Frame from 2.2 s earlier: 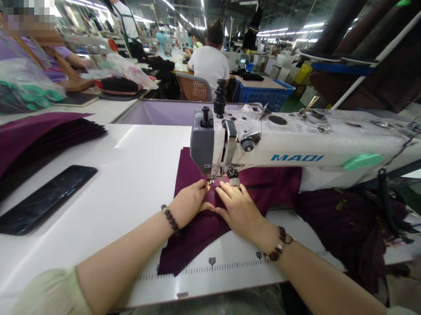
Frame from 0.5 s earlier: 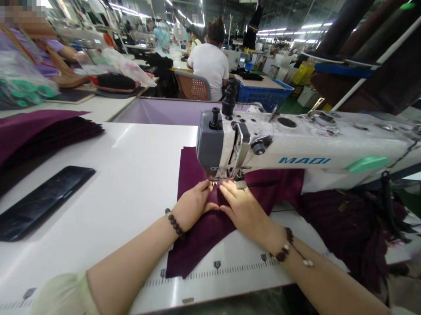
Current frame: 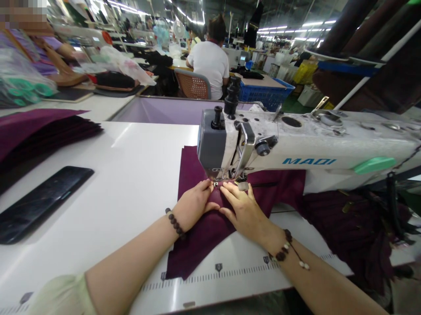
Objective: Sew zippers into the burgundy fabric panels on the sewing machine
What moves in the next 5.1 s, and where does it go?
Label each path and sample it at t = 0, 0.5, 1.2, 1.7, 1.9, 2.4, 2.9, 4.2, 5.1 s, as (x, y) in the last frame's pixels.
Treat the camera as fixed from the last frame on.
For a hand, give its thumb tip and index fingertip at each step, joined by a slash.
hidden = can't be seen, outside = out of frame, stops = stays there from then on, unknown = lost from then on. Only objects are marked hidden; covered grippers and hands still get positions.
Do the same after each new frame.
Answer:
burgundy fabric panel with zipper: (220, 199) (219, 200) (217, 198) (218, 199) (217, 199) (218, 197) (219, 199) (224, 241) (229, 242)
left hand: (217, 206)/(213, 189) (217, 205)/(214, 188) (216, 206)/(214, 188) (217, 206)/(214, 191) (216, 206)/(214, 191) (217, 205)/(214, 190) (216, 200)/(214, 188) (209, 200)/(212, 195) (217, 216)/(219, 199)

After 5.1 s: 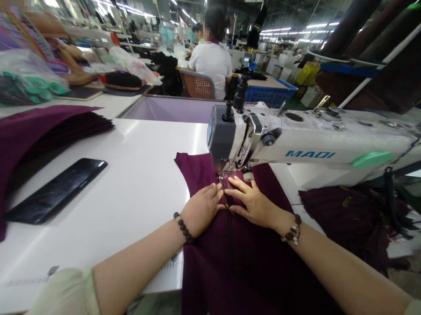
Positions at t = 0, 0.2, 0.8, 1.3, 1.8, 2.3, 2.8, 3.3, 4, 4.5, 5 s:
burgundy fabric panel with zipper: (234, 231) (234, 229) (234, 233) (246, 263) (265, 231) (264, 230) (254, 231) (244, 247) (241, 243) stops
left hand: (222, 207)/(224, 191) (223, 208)/(224, 192) (219, 207)/(223, 199) (196, 303)/(223, 282) (233, 269)/(243, 259) (241, 279)/(239, 277) (245, 283)/(235, 290) (206, 218)/(207, 210) (233, 245)/(237, 214) (234, 245)/(238, 213) (237, 250)/(236, 210)
right hand: (231, 207)/(226, 193) (233, 207)/(226, 193) (232, 208)/(226, 196) (245, 249)/(232, 213) (281, 285)/(265, 259) (286, 283)/(266, 259) (273, 290)/(253, 257) outside/(232, 290) (286, 189)/(280, 182) (273, 187)/(267, 187) (268, 188)/(270, 190)

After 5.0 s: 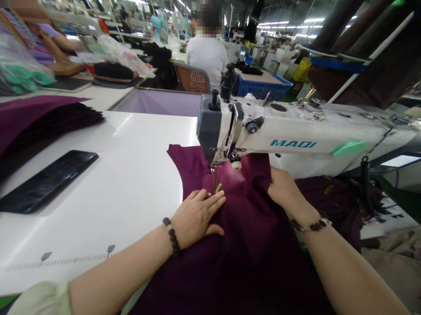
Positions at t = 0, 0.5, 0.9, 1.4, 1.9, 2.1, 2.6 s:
left hand: (225, 234)/(226, 199) (224, 234)/(226, 201) (225, 236)/(225, 201) (221, 234)/(218, 203) (215, 231)/(217, 205) (215, 230)/(218, 205) (215, 217)/(217, 196)
right hand: (256, 178)/(258, 180) (242, 186)/(231, 178) (236, 198)/(221, 187) (233, 199)/(217, 194) (227, 209)/(217, 194) (227, 208)/(218, 194) (224, 198)/(216, 184)

